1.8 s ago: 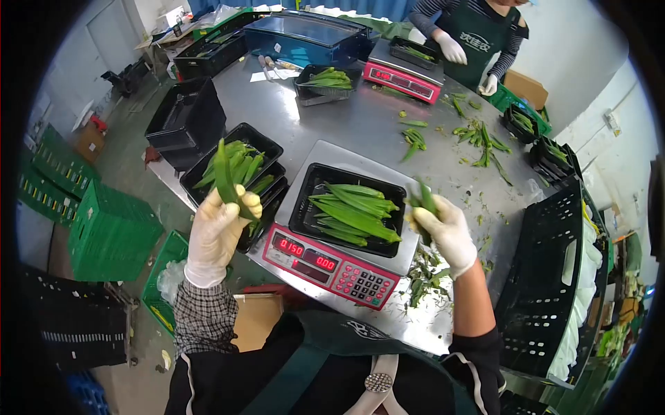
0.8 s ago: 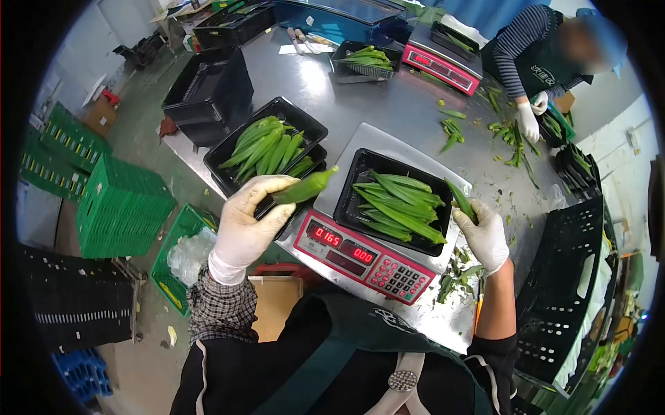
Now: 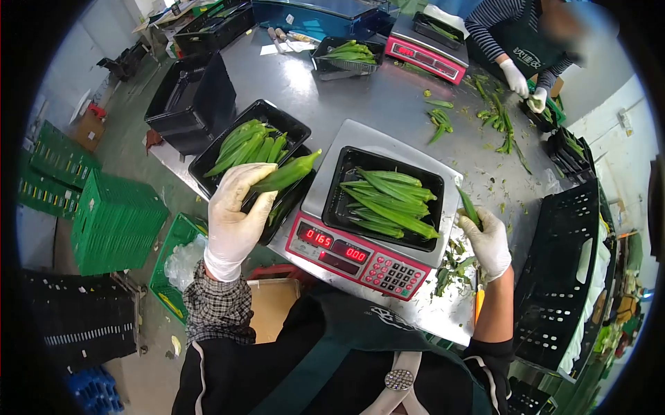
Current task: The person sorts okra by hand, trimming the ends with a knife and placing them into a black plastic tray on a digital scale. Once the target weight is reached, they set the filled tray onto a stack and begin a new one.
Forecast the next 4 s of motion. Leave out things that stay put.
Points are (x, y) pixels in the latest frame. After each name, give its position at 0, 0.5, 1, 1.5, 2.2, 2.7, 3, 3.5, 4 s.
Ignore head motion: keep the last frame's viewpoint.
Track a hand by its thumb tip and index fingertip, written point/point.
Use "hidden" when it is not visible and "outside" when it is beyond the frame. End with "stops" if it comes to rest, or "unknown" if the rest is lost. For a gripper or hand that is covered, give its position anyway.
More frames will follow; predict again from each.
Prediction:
black plastic tray of okra: (383, 198) (383, 198) (383, 198) (383, 198) (361, 186) (231, 144) (232, 145) (239, 143) (239, 143)
thick okra pod: (287, 173) (369, 217) (373, 219) (373, 219) (347, 224) (236, 160) stops
small okra pod: (469, 209) (464, 207) (482, 222) (474, 216) (458, 195) (406, 179) (430, 182) (465, 197) (478, 209)
slender okra pod: (387, 187) (387, 187) (387, 187) (387, 187) (355, 175) hidden hidden hidden hidden
long okra pod: (395, 215) (395, 215) (395, 215) (395, 215) (374, 208) (244, 137) stops
left hand: (269, 193)/(270, 171) (345, 225)/(357, 203) (251, 194)/(250, 180) (297, 211)/(299, 198) (301, 214)/(296, 176) (198, 192)/(177, 176) (191, 184)/(168, 169) (149, 141)/(137, 122) (249, 100)/(250, 88)
right hand: (461, 220)/(461, 215) (455, 219)/(455, 211) (471, 232)/(471, 224) (463, 227)/(464, 221) (442, 208)/(437, 199) (394, 190)/(388, 181) (417, 194)/(412, 186) (453, 208)/(449, 200) (467, 217)/(463, 211)

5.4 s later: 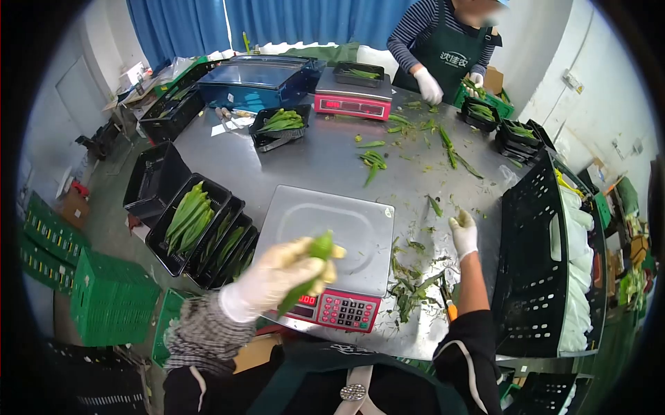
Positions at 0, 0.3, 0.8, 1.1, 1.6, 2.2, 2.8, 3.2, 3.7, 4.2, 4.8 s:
long okra pod: (309, 270) (361, 289) (396, 307) (409, 312) (375, 297) (190, 202) (198, 224) stops
orange-handled knife: (449, 303) (451, 307) (461, 316) (451, 325) (455, 326) (450, 297) (463, 290) (464, 292) (479, 293) (479, 319) (487, 301)
left hand: (321, 261)/(338, 253) (385, 276)/(395, 273) (424, 303)/(428, 304) (433, 315)/(434, 318) (395, 310)/(407, 293) (203, 195)/(199, 190) (184, 245)/(178, 238) (173, 231)/(168, 226) (129, 240)/(128, 238) (294, 294)/(297, 291) (353, 297)/(356, 294)
right hand: (451, 218)/(457, 211) (448, 320)/(456, 309) (458, 324)/(460, 308) (445, 334)/(454, 315) (453, 331)/(455, 321) (449, 303)/(453, 294) (464, 294)/(468, 287) (464, 295)/(468, 288) (476, 299)/(482, 289) (475, 323)/(483, 317) (483, 302)/(494, 293)

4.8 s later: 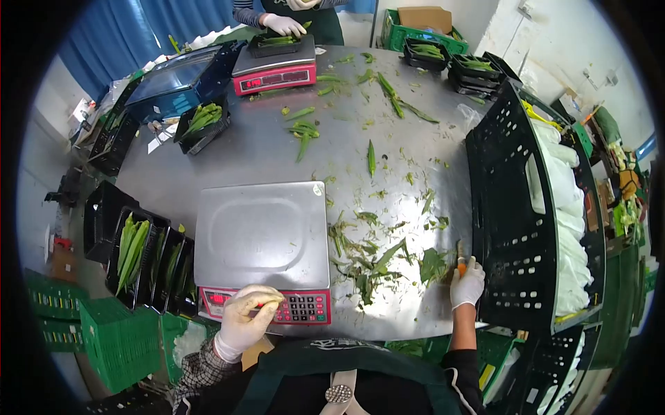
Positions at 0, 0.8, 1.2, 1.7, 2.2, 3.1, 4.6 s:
small okra pod: (371, 158) (360, 158) (363, 152) (348, 125) (342, 92) (340, 65) hidden
left hand: (276, 305)/(279, 301) (251, 276)/(253, 275) (259, 274)/(259, 269) (258, 280)/(257, 275) (253, 277)/(256, 274) (253, 275)/(254, 269) (241, 266)/(245, 268)
right hand: (458, 267)/(469, 256) (377, 159)/(373, 155) (381, 157)/(376, 153) (368, 130)/(363, 129) (360, 98)/(356, 98) (355, 67)/(354, 67) (310, 133)/(312, 124)

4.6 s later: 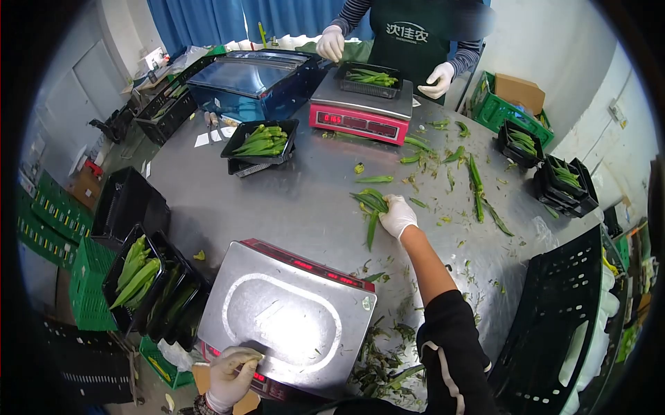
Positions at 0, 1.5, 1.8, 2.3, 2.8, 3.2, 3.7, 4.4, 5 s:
pointed green okra pods: (371, 201) (426, 221) (418, 222) (386, 289) (427, 209) (423, 179) (403, 137) hidden hidden
left hand: (255, 362)/(258, 362) (256, 374)/(257, 372) (262, 377)/(262, 372) (353, 309)/(366, 267) (250, 346)/(250, 340) (224, 358)/(220, 357) (205, 350)/(202, 349) (213, 388)/(216, 386) outside
right hand: (380, 212)/(385, 200) (439, 232)/(445, 220) (432, 234)/(442, 223) (401, 293)/(408, 278) (448, 216)/(444, 214) (442, 187)/(439, 190) (412, 130)/(409, 132) (425, 301)/(421, 294) outside

